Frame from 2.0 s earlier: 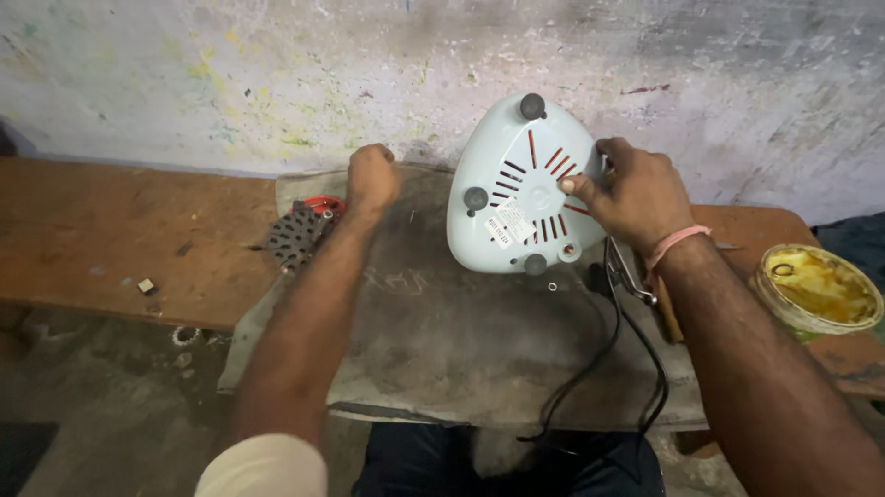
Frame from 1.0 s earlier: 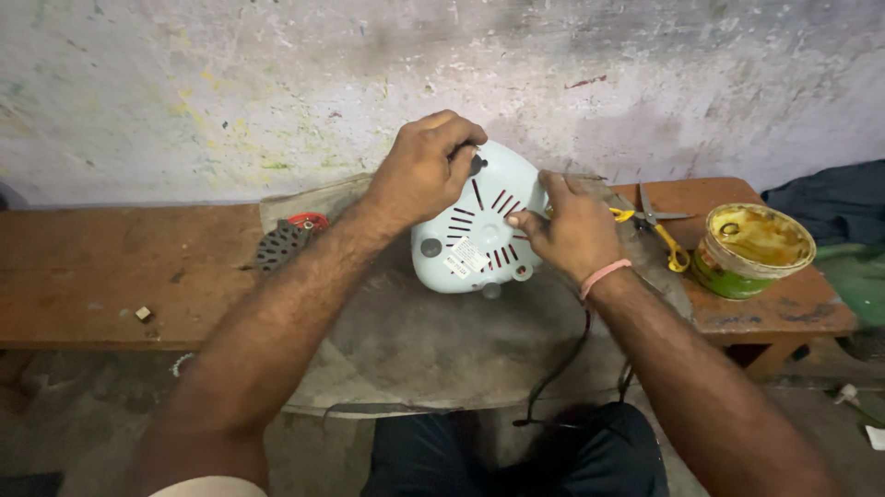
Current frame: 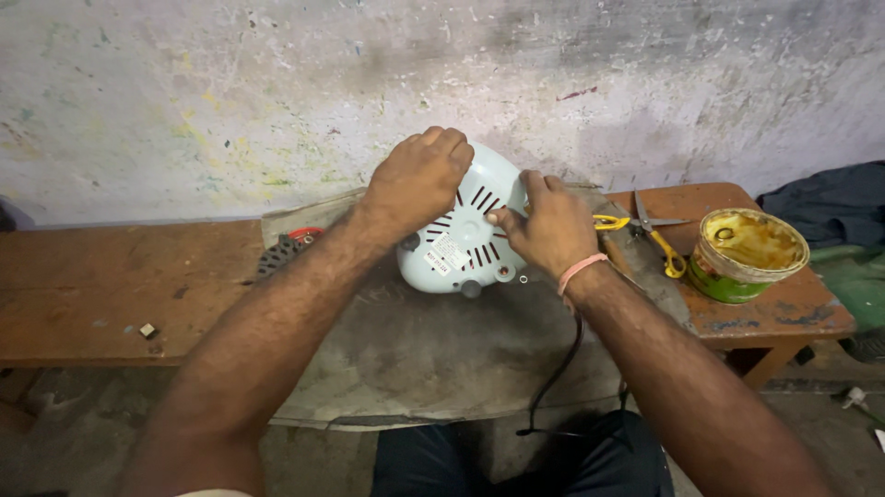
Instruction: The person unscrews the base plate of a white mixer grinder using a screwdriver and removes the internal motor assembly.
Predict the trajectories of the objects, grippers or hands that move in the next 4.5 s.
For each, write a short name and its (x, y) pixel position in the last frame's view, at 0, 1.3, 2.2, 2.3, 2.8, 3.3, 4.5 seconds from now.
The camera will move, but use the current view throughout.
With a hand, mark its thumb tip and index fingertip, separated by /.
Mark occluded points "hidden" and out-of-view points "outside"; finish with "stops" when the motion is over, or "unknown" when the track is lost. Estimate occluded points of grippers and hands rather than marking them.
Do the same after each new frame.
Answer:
white and orange mixer grinder: (463, 224) (456, 190) (459, 185) (460, 190) (469, 200) stops
yellow-handled screwdriver: hidden hidden hidden hidden (559, 134) (510, 142) (479, 140)
left hand: (451, 183)/(461, 163) (456, 115)/(458, 110) (465, 152)/(448, 97) (468, 161)/(449, 103) (473, 172)/(452, 120) stops
right hand: (494, 216)/(526, 184) (480, 175)/(517, 152) (484, 180)/(520, 157) (487, 187)/(521, 161) (550, 156)/(532, 138) (548, 154)/(561, 147) (494, 165)/(491, 144)

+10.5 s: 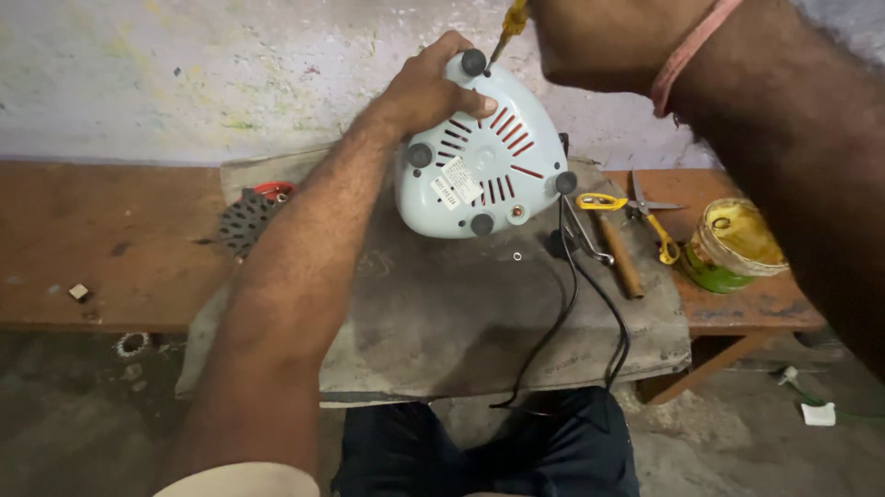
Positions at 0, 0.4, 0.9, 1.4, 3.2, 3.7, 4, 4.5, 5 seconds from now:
white and orange mixer grinder: (481, 152) (483, 153) (478, 152) (482, 153) (488, 150) (481, 149) (486, 151) (483, 152) (490, 200)
yellow-handled screwdriver: (512, 25) (512, 24) (512, 23) (513, 39) hidden (500, 44) (514, 33) (509, 35) (576, 188)
left hand: (488, 109)/(474, 66) (490, 111)/(474, 63) (488, 111)/(474, 67) (490, 109)/(475, 68) (493, 107)/(485, 65) (491, 107)/(481, 64) (494, 106)/(482, 62) (492, 112)/(478, 69) (513, 186)/(496, 114)

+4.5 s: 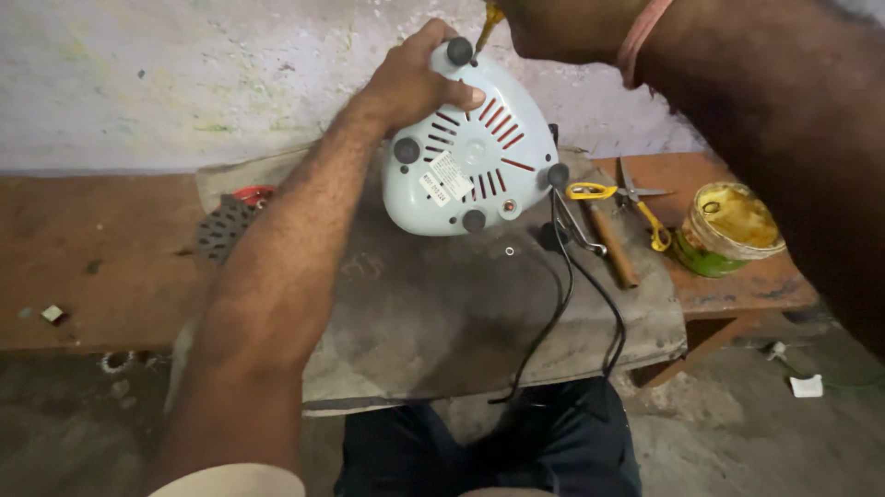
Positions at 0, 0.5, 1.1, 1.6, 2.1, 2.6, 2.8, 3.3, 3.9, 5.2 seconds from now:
white and orange mixer grinder: (470, 142) (478, 191) (480, 184) (481, 187) (477, 190) (482, 194) (479, 191) stops
yellow-handled screwdriver: (491, 19) (563, 176) (578, 203) (590, 201) (572, 201) (581, 207) (580, 200) (585, 205) (576, 190) (580, 197)
left hand: (477, 100)/(460, 56) (501, 175)/(481, 102) (524, 181)/(507, 119) (527, 179)/(514, 126) (532, 179)/(521, 128) (531, 178)/(522, 127) (528, 176)/(518, 127) stops
right hand: (566, 45)/(547, 31) (580, 196)/(585, 187) (613, 256)/(595, 219) (615, 229)/(616, 205) (602, 245)/(596, 220) (600, 233)/(610, 216) (605, 226)/(606, 198) (602, 244)/(585, 208) (605, 224)/(611, 200) (596, 216)/(614, 212)

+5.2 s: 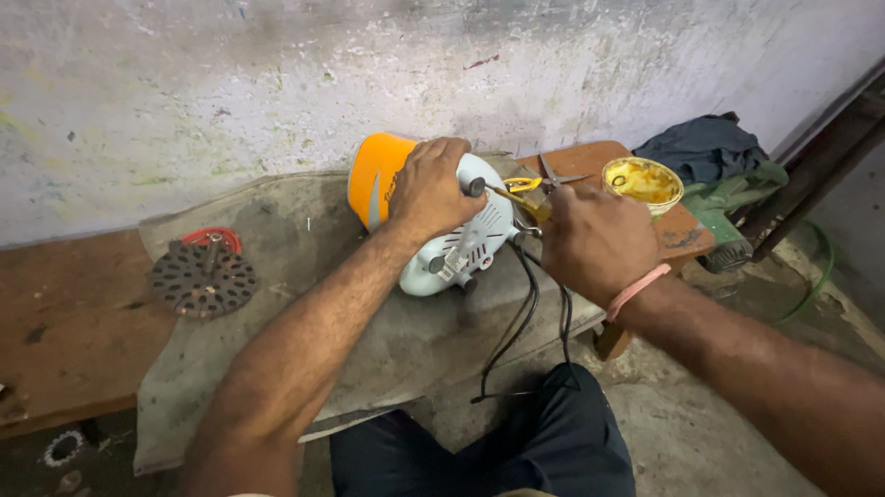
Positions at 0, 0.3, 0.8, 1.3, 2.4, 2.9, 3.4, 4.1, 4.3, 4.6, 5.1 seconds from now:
white and orange mixer grinder: (438, 210) (434, 210) (435, 214) (432, 218) (430, 216) (424, 213) (429, 212) (429, 219) stops
yellow-handled screwdriver: (534, 210) (543, 224) (552, 242) (526, 222) (512, 223) (507, 220) (512, 218) (512, 224) (513, 225) (509, 224) (500, 235)
dark perforated metal disc: (203, 277) (203, 277) (203, 277) (203, 277) (74, 295) (60, 312) (54, 317) stops
left hand: (479, 191)/(467, 149) (478, 207)/(466, 141) (442, 256)/(404, 185) (358, 281)/(346, 262) (64, 263)/(38, 271) (58, 282)/(34, 280) (142, 298)/(135, 296) (152, 295)/(146, 295) (160, 271)/(133, 267) (356, 303)/(353, 294) (404, 305)/(401, 302)
right hand: (550, 224)/(564, 218) (554, 237)/(572, 232) (566, 273)/(578, 245) (514, 259)/(531, 218) (489, 260)/(509, 205) (485, 260)/(500, 214) (485, 260)/(500, 215) (490, 262)/(508, 238) (489, 265)/(511, 237) (485, 265)/(509, 224) (475, 271)/(502, 247)

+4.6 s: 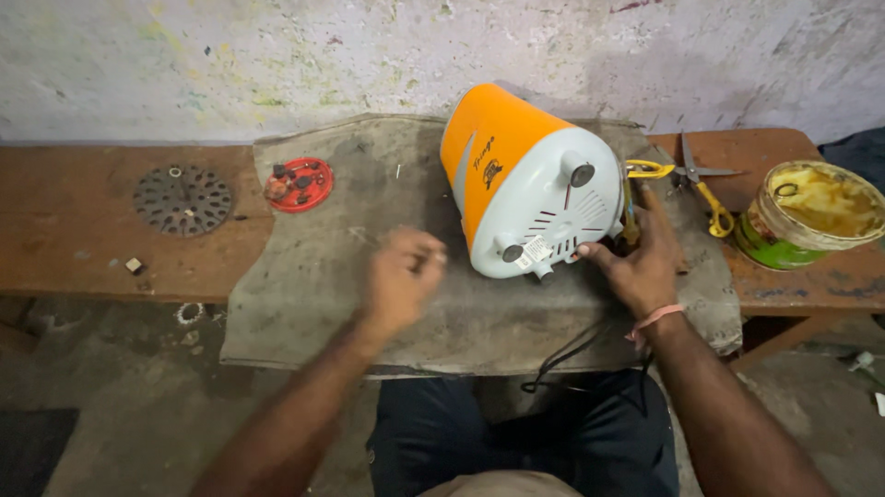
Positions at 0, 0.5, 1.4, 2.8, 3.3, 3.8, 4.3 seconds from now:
white and orange mixer grinder: (530, 182) (526, 185) (528, 185) (520, 171) (540, 152) stops
yellow-handled screwdriver: (628, 207) (612, 217) (615, 215) (599, 215) (594, 210) (630, 138) (606, 143)
left hand: (433, 255)/(432, 245) (481, 271)/(479, 267) (483, 262)/(477, 253) (508, 199)/(449, 139) (520, 128)/(478, 68) (527, 112)/(484, 58) (527, 111)/(484, 55)
right hand: (583, 248)/(627, 207) (570, 252)/(611, 232) (571, 253)/(611, 232) (541, 253)/(567, 226) (551, 252)/(565, 229) (659, 194)/(663, 154) (620, 184)/(617, 141)

